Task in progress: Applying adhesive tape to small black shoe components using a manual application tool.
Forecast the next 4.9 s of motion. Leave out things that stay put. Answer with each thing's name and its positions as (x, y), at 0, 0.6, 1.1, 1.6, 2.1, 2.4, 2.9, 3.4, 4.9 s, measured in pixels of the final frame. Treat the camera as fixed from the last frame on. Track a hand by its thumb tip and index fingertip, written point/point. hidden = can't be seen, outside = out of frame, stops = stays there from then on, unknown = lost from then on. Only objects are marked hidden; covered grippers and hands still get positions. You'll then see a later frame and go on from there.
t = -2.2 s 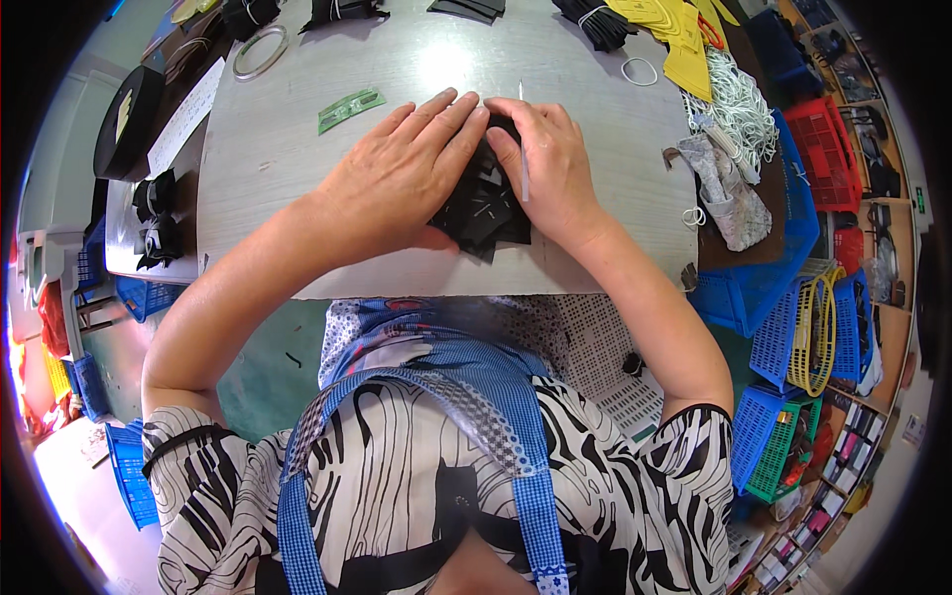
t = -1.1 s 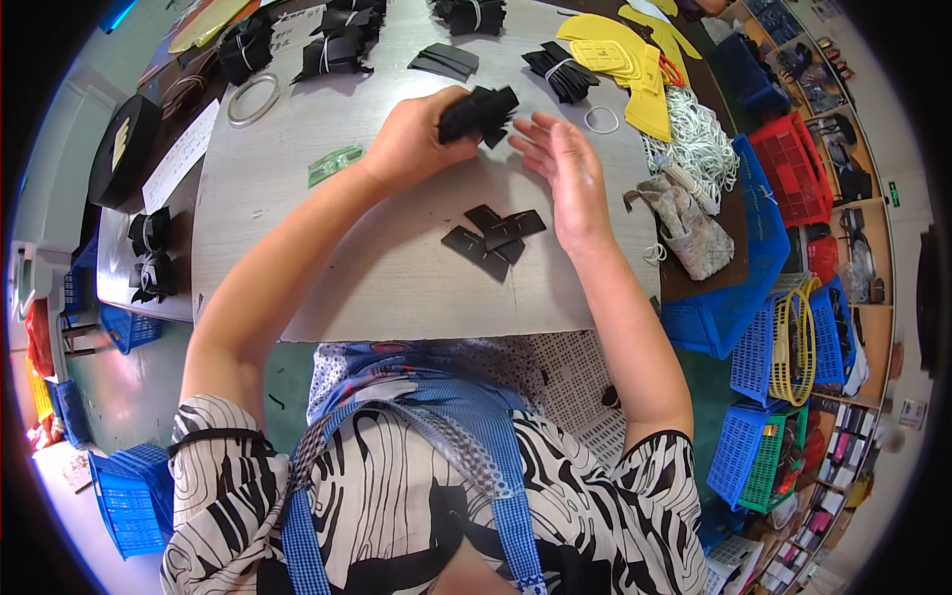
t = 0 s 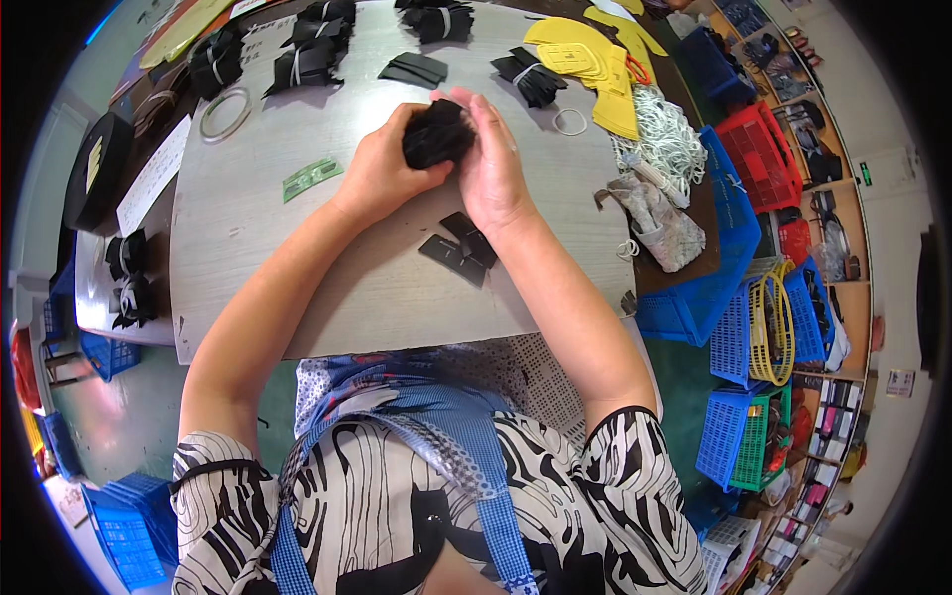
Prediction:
thin white marking pen: (500, 128) (465, 129) (533, 148) (543, 245) (512, 239) (507, 245) (539, 253) (489, 205) (570, 189)
bundle of black shoe pieces: (437, 135) (431, 126) (421, 120) (416, 305) (459, 285) (467, 277) (454, 246) (454, 217) (473, 177)
few loose black shoe pieces: (458, 248) (458, 248) (458, 248) (466, 247) (479, 246) hidden hidden hidden hidden
white rubber band: (570, 122) (570, 122) (570, 122) (570, 122) (570, 122) (570, 122) (570, 122) (570, 122) (516, 190)
left hand: (447, 166)/(431, 112) (449, 154)/(426, 103) (437, 150)/(421, 108) (402, 326)/(423, 283) (440, 287)/(460, 260) (436, 295)/(469, 255) (452, 273)/(474, 191) (462, 267)/(466, 190) (437, 227)/(473, 152)
right hand: (482, 90)/(448, 88) (435, 99)/(430, 91) (488, 123)/(468, 113) (496, 250)/(504, 231) (483, 266)/(496, 237) (491, 263)/(491, 238) (483, 231)/(485, 190) (428, 213)/(442, 167) (524, 172)/(501, 184)

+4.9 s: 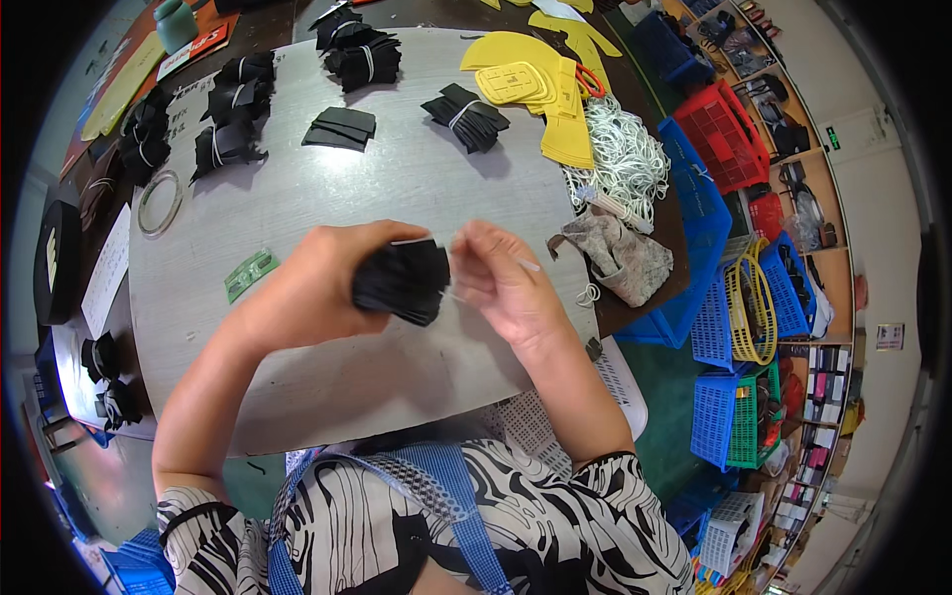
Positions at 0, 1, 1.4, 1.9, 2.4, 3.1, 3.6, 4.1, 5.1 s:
thin white marking pen: (513, 259) (496, 254) (574, 194) (494, 126) (463, 213) (435, 242) (402, 322) (448, 191) (380, 224)
bundle of black shoe pieces: (402, 280) (455, 245) (520, 197) stops
bundle of black shoe pieces: (466, 118) (466, 118) (466, 118) (442, 123) (382, 190) (356, 232) (271, 142) (339, 196) (332, 221)
white rubber band: (451, 286) (436, 252) (464, 232) (502, 208) (538, 185) stops
white rubber band: (463, 113) (463, 113) (463, 113) (451, 124) (370, 186) (364, 278) (365, 334) (518, 129) (518, 129)
left hand: (382, 312)/(406, 224) (441, 292)/(427, 220) (332, 142)/(348, 114) (325, 148)/(330, 115) (409, 205)/(407, 205) (376, 225)/(388, 211) (290, 133)/(303, 131) (325, 229)/(344, 144) (244, 285)/(235, 254)
right hand: (461, 249)/(439, 262) (443, 248)/(470, 195) (536, 166)/(558, 132) (453, 154)/(463, 100) (412, 209)/(417, 194) (386, 248)/(392, 236) (380, 305)/(387, 294) (406, 187)/(405, 167) (347, 245)/(337, 229)

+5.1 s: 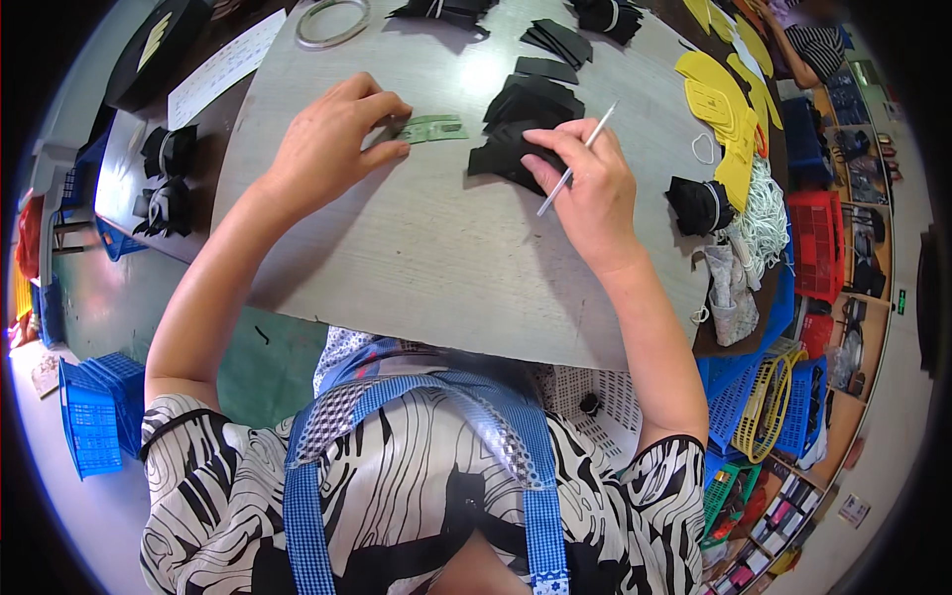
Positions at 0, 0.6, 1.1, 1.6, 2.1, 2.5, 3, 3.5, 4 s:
thin white marking pen: (577, 159) (586, 241) (585, 263) (584, 294) (583, 317) (520, 366) (536, 342) (523, 345) (522, 345)
green plastic template: (431, 129) (481, 215) (493, 244) (486, 282) (473, 301) stops
roll of adhesive tape: (332, 19) (332, 19) (332, 19) (332, 19) (358, 173) (422, 380) (390, 328) (394, 337) (397, 340)
single black shoe piece: (521, 153) (483, 253) stops
left hand: (393, 142)/(398, 108) (437, 217)/(464, 184) (448, 259)/(462, 236) (353, 82)/(364, 57) (321, 153)/(332, 132) (417, 375)/(424, 361) (422, 297)/(413, 291) (425, 290)/(414, 289) (425, 289)/(414, 285)
right hand: (529, 160)/(534, 139) (522, 224)/(535, 207) (525, 235)/(530, 226) (528, 275)/(536, 263) (525, 300)/(534, 284) (450, 377)/(456, 357) (494, 332)/(485, 312) (486, 341)/(471, 313) (487, 338)/(468, 303)

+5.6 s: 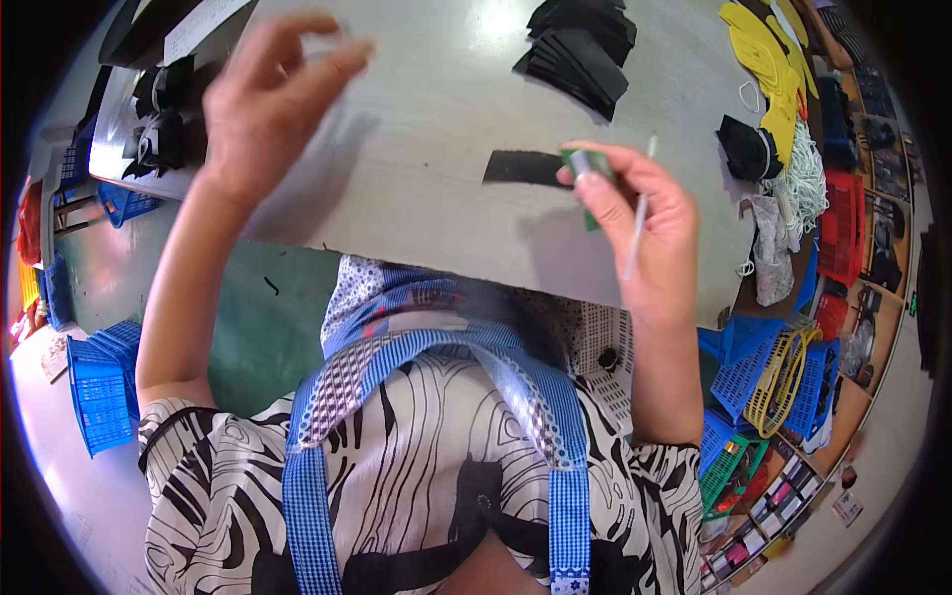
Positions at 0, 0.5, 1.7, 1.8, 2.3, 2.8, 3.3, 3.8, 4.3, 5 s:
thin white marking pen: (641, 210) (603, 220) (612, 253) (614, 251) (605, 246) (652, 294) (617, 263) (654, 268) (646, 273) (600, 258)
green plastic template: (589, 181) (536, 194) (556, 233) (560, 238) (553, 225) (583, 223) (576, 216) (577, 219) (557, 240) (521, 234)
left hand: (332, 67)/(359, 49) (501, 191)/(492, 180) (533, 243)/(532, 236) (533, 242)/(533, 236) (532, 239)/(530, 231) (528, 228)/(530, 227) (532, 232)/(530, 225) (524, 226)/(524, 225) (516, 229)/(511, 238) (448, 265)/(495, 240)
right hand: (576, 172)/(564, 153) (525, 200)/(530, 175) (561, 235)/(564, 224) (560, 232)/(566, 223) (552, 229)/(566, 227) (591, 248)/(601, 245) (556, 235)/(576, 227) (592, 246)/(609, 241) (583, 236)/(587, 223) (546, 229)/(553, 217)

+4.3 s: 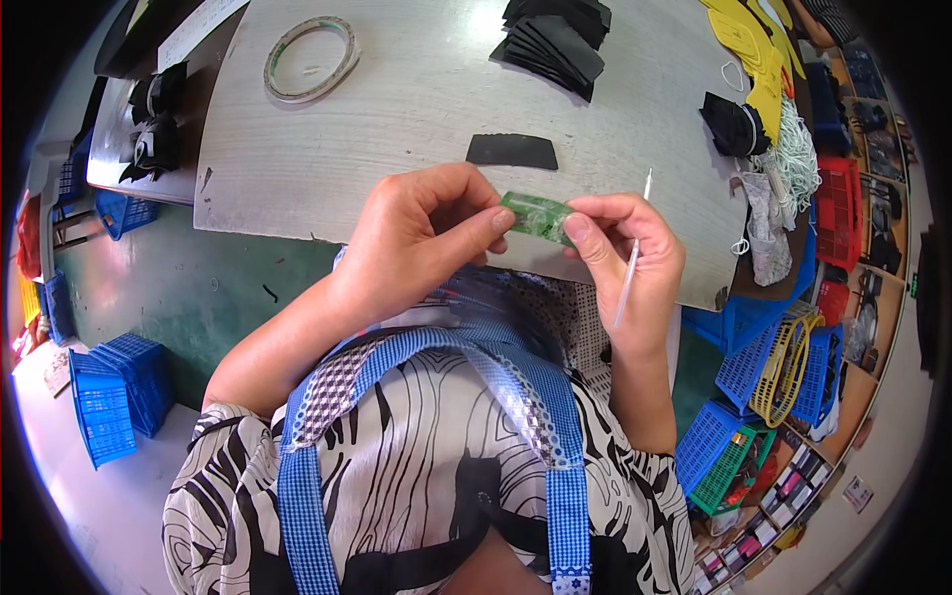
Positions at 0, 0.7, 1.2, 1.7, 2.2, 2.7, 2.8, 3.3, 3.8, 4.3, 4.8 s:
thin white marking pen: (634, 248) (587, 238) (662, 209) (581, 229) (570, 223) (566, 223) (566, 223) (665, 194) (635, 180) (573, 167) (590, 188)
green plastic template: (537, 217) (505, 219) (521, 162) (487, 217) (483, 212) (482, 212) (483, 211) (515, 159) (513, 162) (492, 161) (515, 159)
single black shoe piece: (512, 150) (512, 150) (512, 150) (512, 150) (512, 150) (512, 150) (512, 150) (512, 150) (512, 150) (517, 161) (522, 171)
left hand: (498, 211)/(494, 222) (435, 255)/(479, 226) (440, 197)/(492, 159) (415, 237)/(432, 209) (433, 243)/(461, 210) (437, 250)/(466, 219) (438, 249)/(465, 219) (459, 182)/(479, 157) (454, 189)/(478, 163) (459, 198)/(478, 169) (462, 193)/(484, 163)
right hand: (566, 215)/(570, 203) (531, 213)/(537, 201) (648, 158)/(623, 133) (519, 218)/(527, 201) (516, 211)/(523, 198) (514, 214)/(524, 204) (514, 212)/(525, 202) (643, 134)/(616, 113) (666, 155)/(610, 110) (503, 151)/(512, 152) (529, 164)/(532, 167)

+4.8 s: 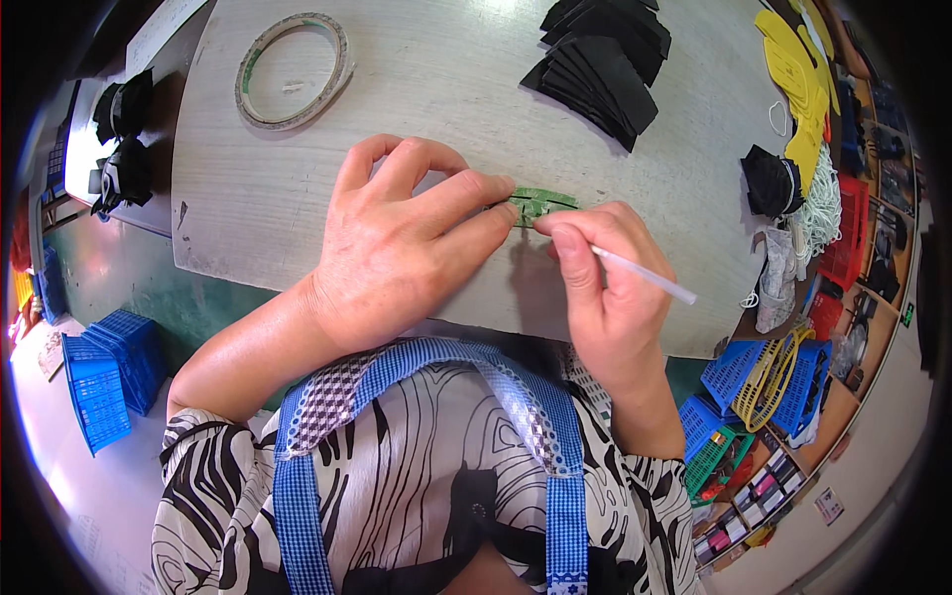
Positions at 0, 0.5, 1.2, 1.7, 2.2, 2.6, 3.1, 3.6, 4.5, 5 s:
thin white marking pen: (616, 260) (688, 164) (613, 217) (679, 222) (651, 223) (617, 217) (619, 211) (651, 207) (706, 208) (694, 210)
green plastic template: (535, 208) (542, 238) (493, 211) (538, 180) (535, 181) (530, 178) (528, 177) (541, 181) (550, 192) (566, 155)
left hand: (472, 242)/(499, 210) (471, 258)/(502, 229) (405, 229)/(442, 205) (469, 203)/(499, 179) (472, 209)/(504, 182) (471, 213)/(504, 184) (467, 215)/(504, 187) (470, 212)/(502, 188) (455, 207)/(506, 191) (491, 162)/(533, 145)
right hand: (552, 224)/(554, 223) (624, 158)/(628, 144) (580, 193)/(578, 173) (641, 182)/(620, 158) (583, 187)/(582, 190) (546, 180)/(552, 187) (545, 175)/(552, 186) (584, 179)/(589, 177) (694, 178)/(657, 143) (649, 176)/(626, 167)

